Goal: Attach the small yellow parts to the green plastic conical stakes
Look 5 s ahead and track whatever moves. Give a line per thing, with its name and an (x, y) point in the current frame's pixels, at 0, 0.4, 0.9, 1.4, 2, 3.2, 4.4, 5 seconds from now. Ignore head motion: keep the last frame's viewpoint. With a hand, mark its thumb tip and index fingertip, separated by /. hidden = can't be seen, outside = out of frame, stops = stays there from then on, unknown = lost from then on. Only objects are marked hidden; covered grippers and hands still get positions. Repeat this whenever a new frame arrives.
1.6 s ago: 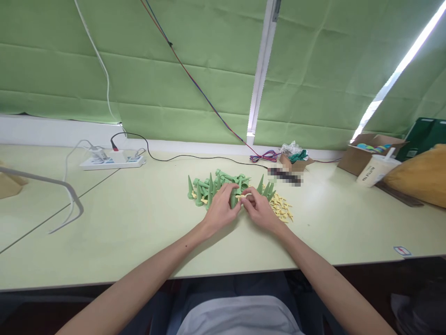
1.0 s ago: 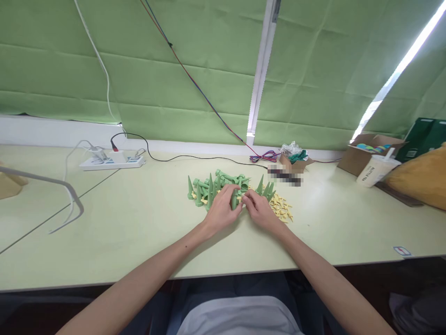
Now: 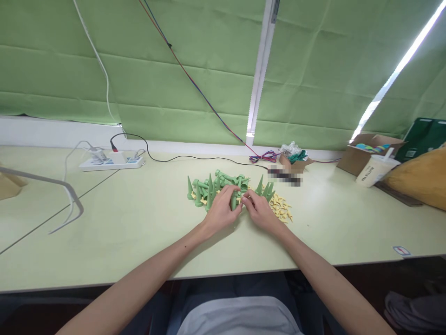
left hand: (240, 203)/(242, 192) (240, 203)/(242, 193) (239, 202)/(241, 191) (240, 202)/(241, 192) (241, 202)/(240, 191) (242, 203)/(240, 193) (242, 203)/(243, 193) (242, 193)/(237, 186)

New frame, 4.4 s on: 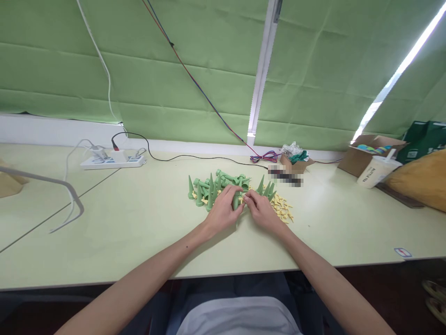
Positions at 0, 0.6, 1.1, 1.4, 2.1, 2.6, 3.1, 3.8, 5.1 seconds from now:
green plastic conical stake: (236, 202) (237, 197) (243, 193) (244, 196) (245, 198) (244, 209) (243, 211) hidden hidden
left hand: (243, 203)/(244, 193) (243, 193)/(238, 186) (241, 191)/(240, 186) (244, 194)/(241, 191) (245, 196)/(244, 204) (241, 204)/(241, 211) (237, 209)/(239, 213) (239, 210)/(240, 215) (242, 213)/(242, 219)
right hand: (245, 197)/(245, 204) (246, 197)/(245, 199) (245, 197)/(245, 192) (245, 197)/(243, 194) (251, 193)/(245, 199) (246, 197)/(246, 204) (245, 200)/(244, 205) (236, 163)/(238, 171) (220, 165)/(221, 165)

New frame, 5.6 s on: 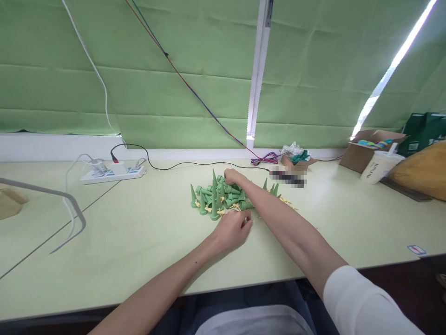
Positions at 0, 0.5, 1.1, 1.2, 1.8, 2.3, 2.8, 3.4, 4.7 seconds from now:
green plastic conical stake: hidden hidden (233, 175) (236, 180) (241, 199) (240, 204) (239, 205) (240, 207) (248, 224)
left hand: (249, 221)/(248, 229) (249, 221)/(248, 230) (243, 214)/(243, 220) (243, 210)/(239, 220) (243, 198)/(239, 192) (242, 196)/(239, 188) (241, 196)/(239, 190) (242, 196)/(241, 191) (253, 216)/(252, 213)

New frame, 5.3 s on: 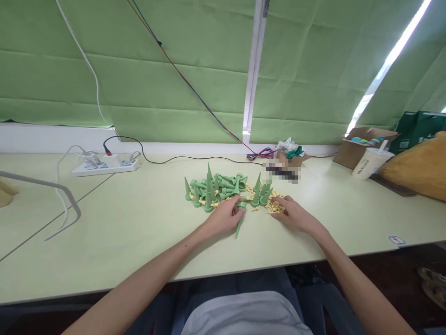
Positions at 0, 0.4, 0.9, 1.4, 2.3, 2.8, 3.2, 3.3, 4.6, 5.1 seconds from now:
green plastic conical stake: (240, 218) (241, 218) (240, 217) (240, 217) (237, 210) (235, 207) (236, 204) (236, 204) (236, 205) (238, 207)
bunch of small yellow plastic parts: (275, 205) (270, 209) (254, 211) (258, 213) (248, 209) (244, 211) hidden hidden (246, 209) (246, 209)
left hand: (245, 210)/(245, 206) (246, 210)/(246, 205) (245, 209)/(245, 205) (245, 209)/(244, 205) (242, 203)/(241, 199) (238, 201)/(238, 197) (238, 199)/(238, 194) (238, 198)/(238, 193) (238, 197)/(236, 193) (240, 204)/(238, 195)
right hand: (274, 212)/(270, 201) (270, 214)/(267, 208) (255, 216)/(252, 212) (269, 222)/(262, 209) (252, 214)/(251, 210) (243, 220)/(244, 219) (238, 214)/(240, 216) (238, 213)/(240, 215) (244, 197)/(245, 201) (246, 197)/(247, 201)

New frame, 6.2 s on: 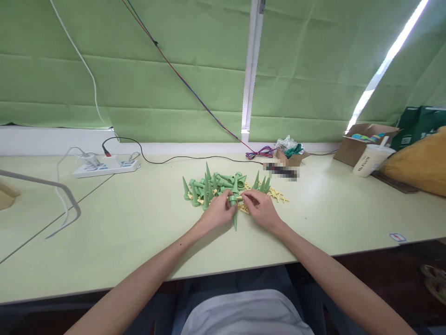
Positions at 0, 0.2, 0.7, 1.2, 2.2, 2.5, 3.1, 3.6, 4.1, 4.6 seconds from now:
left hand: (237, 205)/(236, 199) (237, 205)/(237, 199) (234, 206)/(235, 199) (239, 204)/(238, 198) (235, 192)/(233, 203) (237, 194)/(232, 207) (232, 198)/(234, 195) (230, 199)/(235, 197) (234, 196)/(236, 193) (236, 197)/(239, 194)

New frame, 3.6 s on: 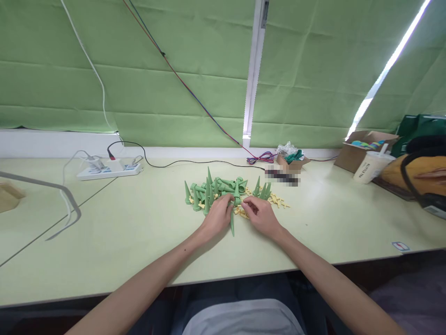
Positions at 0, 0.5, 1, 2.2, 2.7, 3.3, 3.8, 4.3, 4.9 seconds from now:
green plastic conical stake: (232, 216) (236, 214) (237, 215) (238, 215) (239, 212) (240, 204) (240, 200) stops
left hand: (231, 204)/(236, 202) (235, 201)/(238, 198) (237, 202)/(240, 199) (240, 204)/(241, 201) (241, 205)/(244, 202) (235, 192)/(231, 205) (237, 192)/(239, 217) (241, 201)/(238, 215) (244, 207)/(242, 207)
right hand: (243, 203)/(242, 208) (243, 204)/(241, 209) (242, 205)/(240, 209) (243, 203)/(247, 212) (244, 200)/(248, 210) (251, 196)/(251, 203) (250, 199)/(248, 206) stops

